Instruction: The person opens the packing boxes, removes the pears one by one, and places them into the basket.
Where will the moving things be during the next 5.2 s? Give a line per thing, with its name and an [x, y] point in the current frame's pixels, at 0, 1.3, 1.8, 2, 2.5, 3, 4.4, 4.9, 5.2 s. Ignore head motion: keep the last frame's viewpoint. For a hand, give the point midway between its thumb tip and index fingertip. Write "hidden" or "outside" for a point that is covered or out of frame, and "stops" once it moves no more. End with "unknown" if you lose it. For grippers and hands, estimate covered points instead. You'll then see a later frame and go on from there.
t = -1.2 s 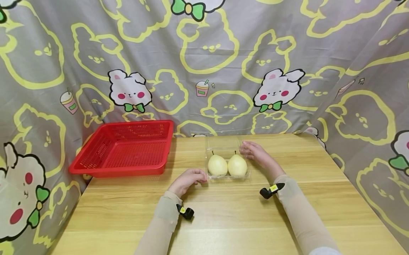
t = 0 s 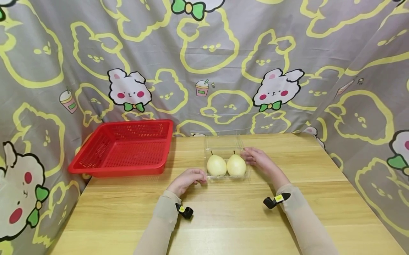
left hand: [205, 180] [206, 180] [206, 180] [206, 179] [202, 174] [203, 162] [219, 158] [223, 164] [224, 165]
right hand: [246, 150] [248, 160] stops

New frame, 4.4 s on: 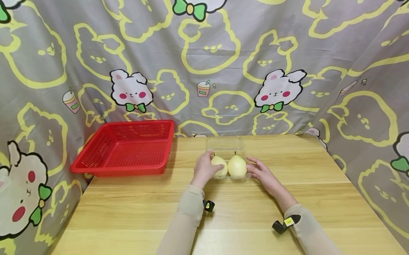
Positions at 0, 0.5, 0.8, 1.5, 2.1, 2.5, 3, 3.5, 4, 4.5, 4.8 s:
yellow pear: [219, 166] [220, 166] [220, 167] [220, 167] [219, 161] [216, 158] [213, 156] [208, 153] [201, 150] [194, 148] [190, 147]
left hand: [220, 159] [224, 165] [225, 166] [226, 164] [224, 157] [221, 154] [218, 152] [212, 149] [205, 145] [198, 144] [194, 143]

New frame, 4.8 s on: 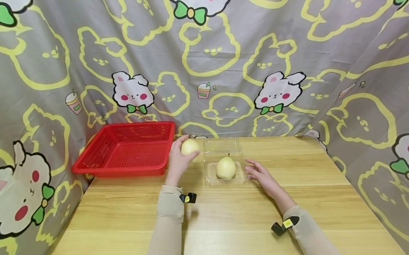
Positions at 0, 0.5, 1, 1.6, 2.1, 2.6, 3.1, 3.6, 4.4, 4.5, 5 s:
yellow pear: [190, 148] [185, 147] [177, 145] [168, 141] [161, 136] [153, 132] [145, 126] [137, 122] [136, 124] [136, 124] [139, 126]
left hand: [194, 144] [188, 143] [180, 140] [171, 134] [163, 129] [155, 124] [146, 117] [138, 112] [135, 114] [135, 115] [137, 118]

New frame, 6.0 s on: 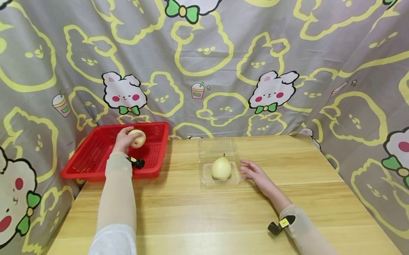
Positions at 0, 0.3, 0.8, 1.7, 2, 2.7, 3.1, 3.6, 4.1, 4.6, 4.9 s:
yellow pear: [137, 139] [137, 142] [137, 146] [138, 150] [138, 151] [140, 152] [142, 152] stops
left hand: [136, 130] [137, 133] [139, 139] [139, 143] [138, 143] [140, 144] [142, 143] [142, 143] [142, 143] [143, 141] [140, 138]

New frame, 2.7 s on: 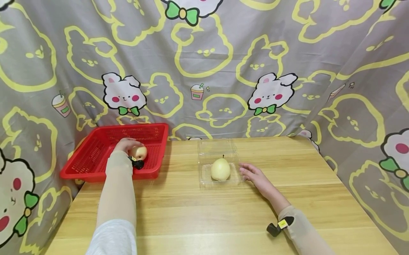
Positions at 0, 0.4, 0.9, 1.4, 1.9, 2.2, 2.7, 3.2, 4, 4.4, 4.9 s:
left hand: [140, 144] [141, 144] [142, 144] [141, 143] [142, 141] [139, 139] [136, 131] [139, 119] [148, 116] [157, 123] [168, 130]

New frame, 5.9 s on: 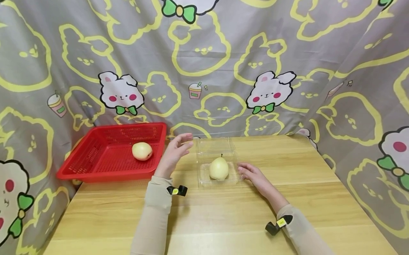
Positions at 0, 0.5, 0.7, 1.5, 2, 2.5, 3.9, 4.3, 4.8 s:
yellow pear: [219, 169] [219, 169] [219, 169] [220, 169] [223, 171] [224, 171] [228, 170] stops
left hand: [192, 139] [209, 149] [211, 152] [222, 162] [225, 165] [226, 167] [222, 163] [227, 168] [230, 170]

